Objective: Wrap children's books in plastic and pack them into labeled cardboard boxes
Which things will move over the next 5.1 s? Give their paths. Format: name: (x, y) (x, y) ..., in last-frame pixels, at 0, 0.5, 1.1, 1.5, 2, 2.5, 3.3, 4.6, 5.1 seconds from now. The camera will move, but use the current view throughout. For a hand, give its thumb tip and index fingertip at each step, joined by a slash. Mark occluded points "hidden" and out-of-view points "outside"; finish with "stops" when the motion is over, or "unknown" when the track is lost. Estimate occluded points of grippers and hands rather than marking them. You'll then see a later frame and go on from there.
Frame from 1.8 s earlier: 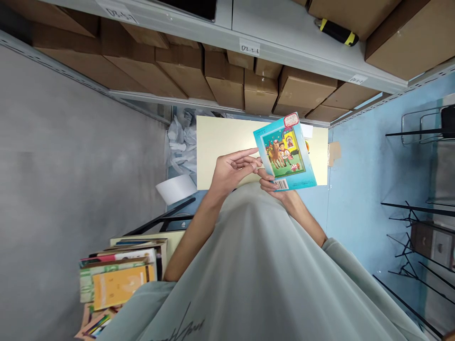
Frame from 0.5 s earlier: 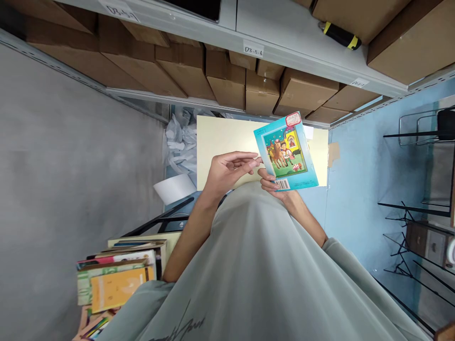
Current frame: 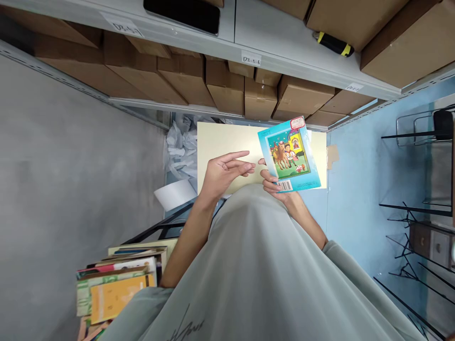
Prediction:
turquoise children's picture book: (289, 155) (281, 159) (254, 160) (256, 159) (256, 157) (250, 156) (252, 154) (245, 162) (215, 142)
left hand: (254, 164)/(250, 154) (256, 158)/(256, 164) (242, 157)/(241, 162) (227, 148)/(227, 167) (226, 163)/(227, 168) (168, 150)/(178, 163) (247, 165)/(253, 160) (232, 164)/(227, 164) (201, 147)/(200, 145)
right hand: (269, 159)/(263, 164) (262, 164)/(260, 175) (274, 166)/(275, 163) (275, 165)/(275, 162) (276, 163)/(275, 160) (268, 163)/(268, 159) (255, 164)/(261, 154) (252, 162)/(254, 158) (218, 141)/(222, 137)

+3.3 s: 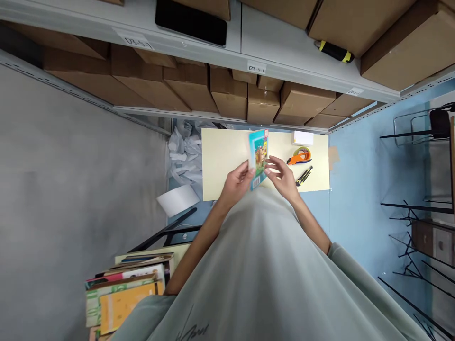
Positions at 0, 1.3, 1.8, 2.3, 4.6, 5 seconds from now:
turquoise children's picture book: (259, 158) (251, 166) (219, 147) (213, 143) stops
translucent white plastic wrap on a roll: (178, 200) (178, 200) (178, 200) (178, 200) (204, 181) (206, 183)
left hand: (257, 170)/(261, 164) (239, 169)/(234, 168) (206, 153)/(205, 150) (190, 178)/(190, 177) (211, 183)/(212, 184) (213, 188)/(213, 189)
right hand: (264, 169)/(268, 158) (259, 166)/(260, 162) (222, 146)/(226, 142) (218, 158)/(221, 157) (198, 175)/(200, 176) (203, 177)/(203, 175)

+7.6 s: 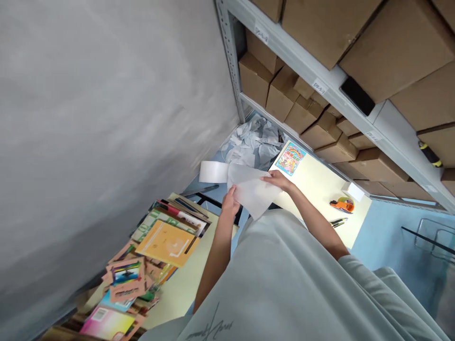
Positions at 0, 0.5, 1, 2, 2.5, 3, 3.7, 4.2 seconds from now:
translucent white plastic wrap on a roll: (254, 189) (298, 192) (305, 195) (324, 207) (321, 205) (311, 203) (295, 198) (293, 197)
left hand: (235, 184)/(236, 184) (281, 183)/(280, 182) (306, 204)/(303, 203) (277, 182)/(277, 172) (276, 177)/(276, 176) (279, 174)/(277, 172) (278, 194)/(275, 176) (277, 163)/(276, 161)
right hand: (257, 179)/(267, 181) (316, 187)/(319, 186) (329, 197)/(330, 200) (375, 215)/(368, 221) (371, 214)/(367, 223) (359, 218)/(357, 227) (327, 212)/(324, 215) (327, 214)/(324, 217)

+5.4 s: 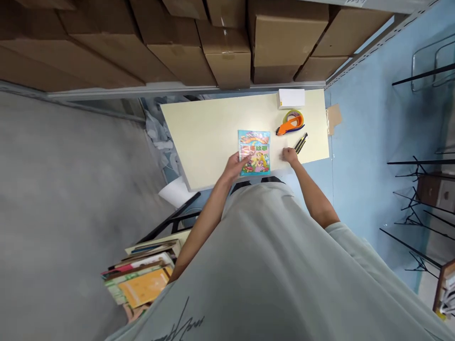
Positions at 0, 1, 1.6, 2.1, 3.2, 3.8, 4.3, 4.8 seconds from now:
turquoise children's picture book: (255, 153) (276, 156) (277, 155) (265, 156) (264, 157) (261, 154) stops
translucent white plastic wrap on a roll: (220, 166) (238, 164) (240, 167) (234, 169) (236, 167) (243, 163) (245, 164) (236, 167)
left hand: (253, 156)/(251, 154) (278, 157)/(271, 158) (272, 162)/(269, 157) (268, 155)/(265, 156) (260, 158)/(260, 156) (255, 154)/(255, 154) (259, 154)/(259, 155) (253, 152)/(253, 157)
right hand: (282, 149)/(281, 155) (282, 151)/(287, 155) (282, 153)/(286, 155) (266, 158)/(264, 159) (270, 156)/(271, 158) (282, 146)/(284, 149) (280, 147)/(282, 151) (258, 158)/(259, 160)

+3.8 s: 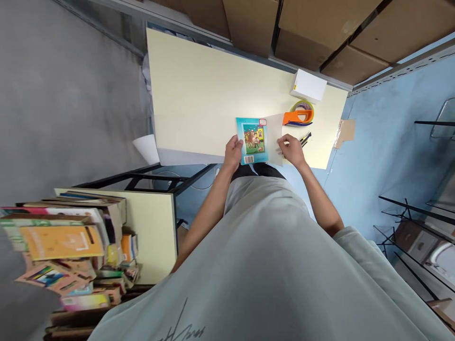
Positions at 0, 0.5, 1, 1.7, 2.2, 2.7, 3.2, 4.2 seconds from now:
turquoise children's picture book: (252, 140) (255, 141) (255, 140) (256, 139) (248, 134) (238, 136) (239, 138) (212, 134)
translucent white plastic wrap on a roll: (227, 142) (230, 144) (220, 144) (219, 142) (209, 140) (207, 141) (209, 141) (187, 139)
left hand: (245, 136)/(245, 138) (250, 139)/(250, 141) (244, 134)/(244, 140) (245, 141)/(244, 139) (247, 141)/(249, 140) (227, 142)/(229, 142) (228, 144)/(228, 138) (203, 137)/(203, 142)
right hand: (278, 139)/(280, 144) (276, 140)/(276, 145) (247, 143)/(248, 146) (264, 141)/(271, 141) (245, 140)/(249, 139) (241, 144)/(244, 138) (247, 140)/(253, 141) (210, 147)/(216, 140)

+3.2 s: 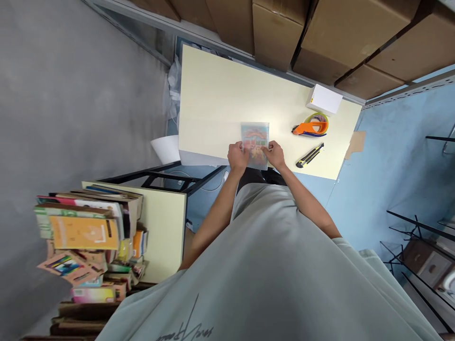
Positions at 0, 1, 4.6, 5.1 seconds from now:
turquoise children's picture book: (255, 145) (228, 139) hidden (257, 129)
translucent white plastic wrap on a roll: (226, 146) (202, 142) (235, 138) (221, 130)
left hand: (244, 150)/(243, 144) (222, 142)/(222, 147) (202, 142)/(196, 139) (232, 142)/(229, 135)
right hand: (262, 147)/(268, 148) (228, 152)/(233, 145) unknown

